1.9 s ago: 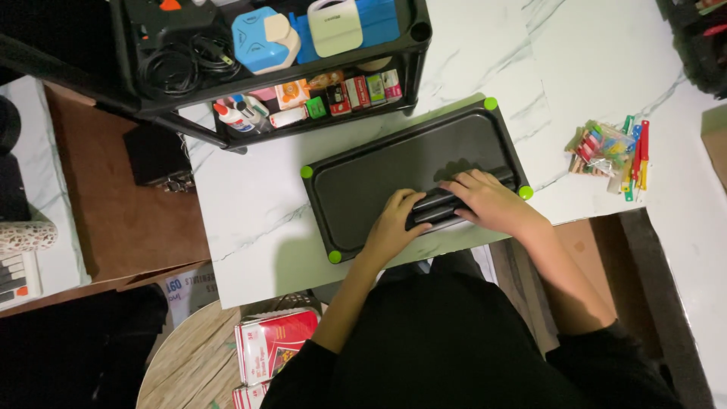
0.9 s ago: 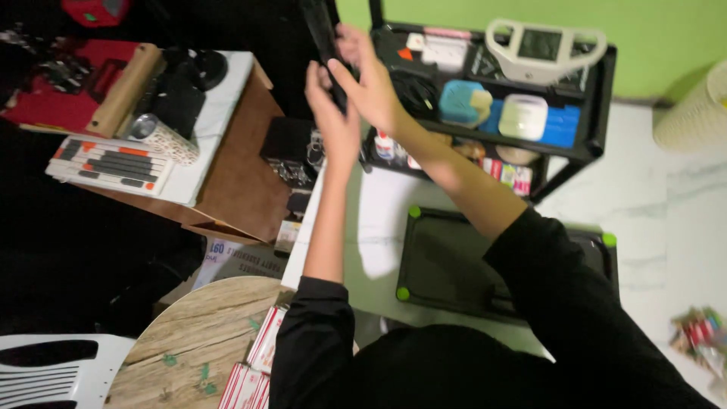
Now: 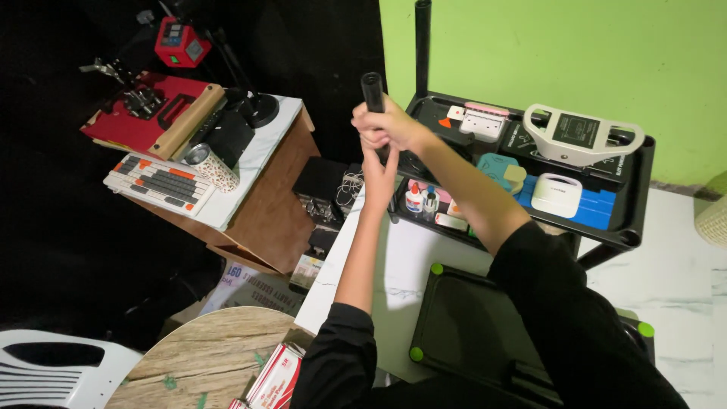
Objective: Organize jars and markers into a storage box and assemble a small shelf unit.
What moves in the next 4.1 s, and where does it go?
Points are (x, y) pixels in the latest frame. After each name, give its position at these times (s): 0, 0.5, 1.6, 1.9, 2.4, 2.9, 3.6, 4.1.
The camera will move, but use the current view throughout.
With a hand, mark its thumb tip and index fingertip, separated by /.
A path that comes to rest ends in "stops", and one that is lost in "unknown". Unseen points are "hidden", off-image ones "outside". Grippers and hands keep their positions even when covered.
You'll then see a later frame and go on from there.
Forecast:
black plastic tube: (377, 118) (383, 111) (386, 62) (392, 69) (392, 69) (395, 67) (389, 66) (380, 61)
black plastic tube: (423, 48) (423, 48) (411, 50) (410, 59) (409, 58) (409, 59) (404, 54) (404, 50)
left hand: (396, 147)/(380, 135) (397, 144)/(376, 126) (396, 96)/(378, 80) (404, 101)/(387, 86) (399, 100)/(386, 86) (400, 100)/(387, 85) (395, 95)/(383, 81) (397, 94)/(381, 76)
right hand: (357, 124)/(378, 126) (358, 94)/(370, 110) (394, 32)/(401, 46) (395, 45)/(400, 63) (397, 46)/(400, 58) (388, 50)/(391, 58) (385, 38)/(386, 51) (391, 26)/(397, 38)

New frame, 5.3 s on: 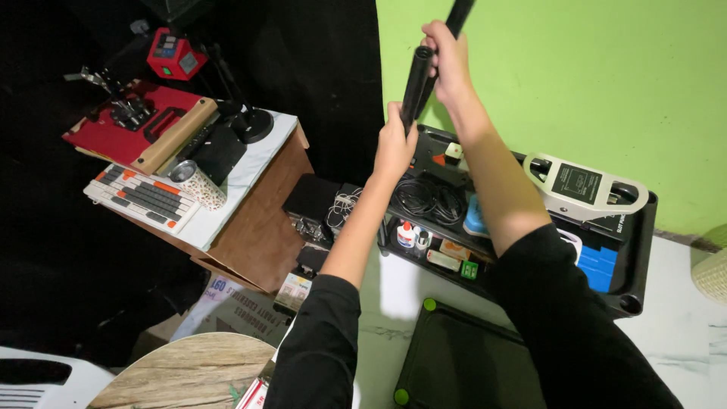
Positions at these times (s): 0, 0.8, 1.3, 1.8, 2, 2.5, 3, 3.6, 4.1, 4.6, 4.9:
black plastic tube: (412, 97) (393, 95) (432, 290) (521, 393) outside stops
black plastic tube: (445, 45) (412, 88) (472, 288) (524, 380) (529, 380) (511, 396) stops
left hand: (414, 122)/(404, 110) (413, 113)/(393, 87) (480, 324)/(487, 323) (470, 378)/(465, 337) (488, 408)/(487, 358) outside/(485, 369) outside/(533, 395) outside outside outside outside
right hand: (426, 26)/(436, 46) (412, 58)/(393, 55) (477, 304)/(477, 266) (519, 379)/(507, 356) (493, 390)/(498, 354) (480, 398)/(496, 360) outside outside outside outside outside

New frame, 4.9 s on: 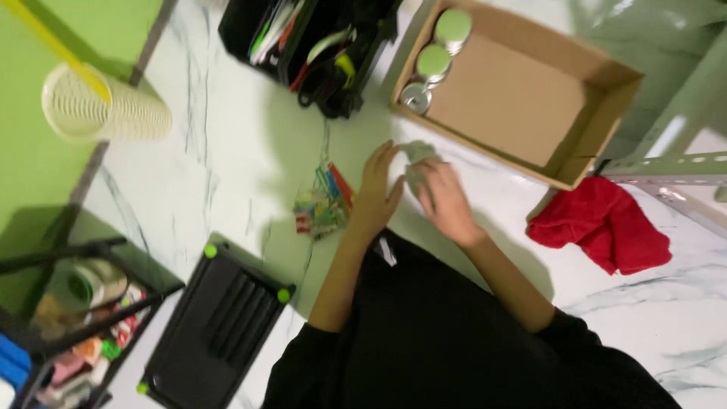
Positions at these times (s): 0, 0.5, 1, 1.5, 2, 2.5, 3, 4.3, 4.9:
clear bags of colorful clips: (317, 211) (313, 214) (305, 220) (308, 229) (302, 222) (309, 229) (307, 229) (450, 113) (463, 106)
left hand: (402, 180)/(393, 147) (320, 224)/(274, 210) (302, 232)/(261, 213) (294, 244)/(268, 227) (269, 235)/(255, 219) (281, 247)/(268, 235) (307, 248)/(263, 226) (434, 107)/(424, 83) (448, 91)/(450, 72)
right hand: (421, 189)/(417, 167) (332, 231)/(321, 216) (323, 239)/(309, 224) (292, 237)/(287, 216) (280, 218)/(281, 207) (304, 232)/(309, 220) (305, 240)/(300, 211) (455, 110)/(462, 96) (466, 95)/(464, 82)

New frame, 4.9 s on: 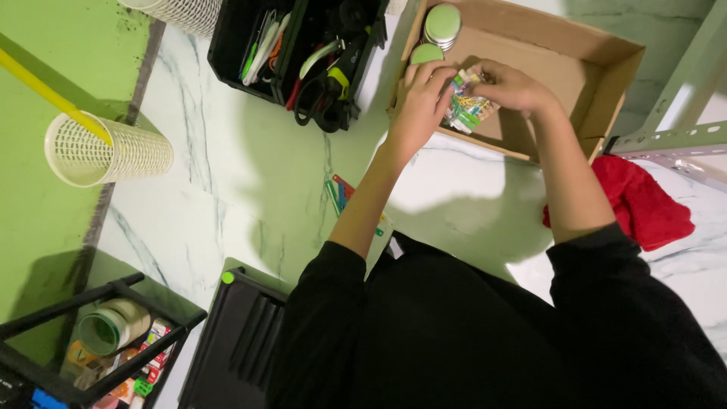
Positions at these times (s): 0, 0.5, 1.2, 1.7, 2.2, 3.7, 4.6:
clear bags of colorful clips: (468, 102) (467, 100) (461, 97) (460, 95) (426, 116) stops
bunch of colorful plastic fastener strips: (342, 195) (342, 195) (342, 195) (342, 195) (357, 209) (351, 185) (335, 201)
left hand: (453, 88)/(454, 70) (444, 103)/(442, 87) (459, 112)/(435, 110) (446, 111)/(436, 110) (342, 195)/(331, 178) (350, 236)/(339, 223) (251, 86)/(251, 82)
right hand: (470, 91)/(466, 78) (465, 88)/(453, 67) (474, 112)/(490, 93) (472, 124)/(492, 95) (373, 221)/(368, 187) (349, 221)/(337, 207) (328, 208)/(317, 193)

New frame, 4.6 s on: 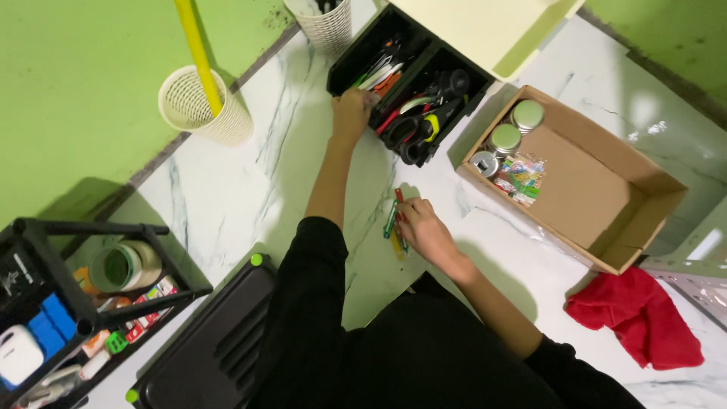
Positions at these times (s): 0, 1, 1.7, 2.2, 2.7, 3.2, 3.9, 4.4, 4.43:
bunch of colorful plastic fastener strips: (396, 223) (402, 219) (404, 214) (404, 219) (398, 223) (403, 221) (368, 216) stops
left hand: (369, 101)/(371, 98) (401, 229)/(394, 211) (411, 241)/(397, 229) (395, 237)/(389, 238) (398, 222)/(382, 208) (387, 208)/(385, 201) (357, 198)/(365, 200) (363, 205)/(381, 201) (364, 206)/(379, 202)
right hand: (401, 223)/(398, 206) (406, 230)/(415, 208) (406, 205)/(413, 190) (414, 221)/(419, 203) (411, 212)/(420, 205) (420, 212)/(425, 200) (397, 219)/(397, 202) (371, 217)/(370, 201) (373, 214)/(371, 200)

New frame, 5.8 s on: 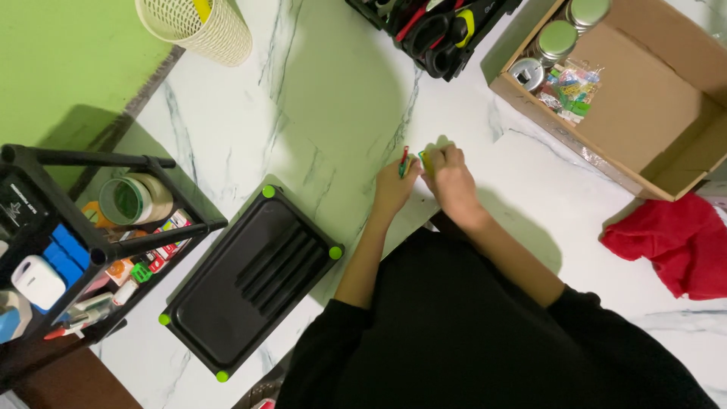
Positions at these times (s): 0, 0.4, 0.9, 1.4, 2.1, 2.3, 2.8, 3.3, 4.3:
bunch of colorful plastic fastener strips: (409, 162) (391, 171) (403, 172) (425, 159) (567, 139) (619, 121) (656, 135) (679, 98) (676, 58)
left hand: (419, 166)/(419, 169) (403, 158)/(410, 156) (411, 158)/(416, 156) (421, 139)/(435, 134) (603, 148)/(594, 137) (660, 140)/(628, 144) (641, 134)/(660, 123) (678, 117)/(677, 104) (708, 43)/(706, 33)
right hand: (424, 173)/(431, 152) (433, 166)/(432, 157) (438, 168)/(436, 155) (430, 159)/(433, 147) (606, 134)/(589, 136) (674, 138)/(627, 111) (720, 151)/outside (710, 133)/outside (672, 77)/(682, 47)

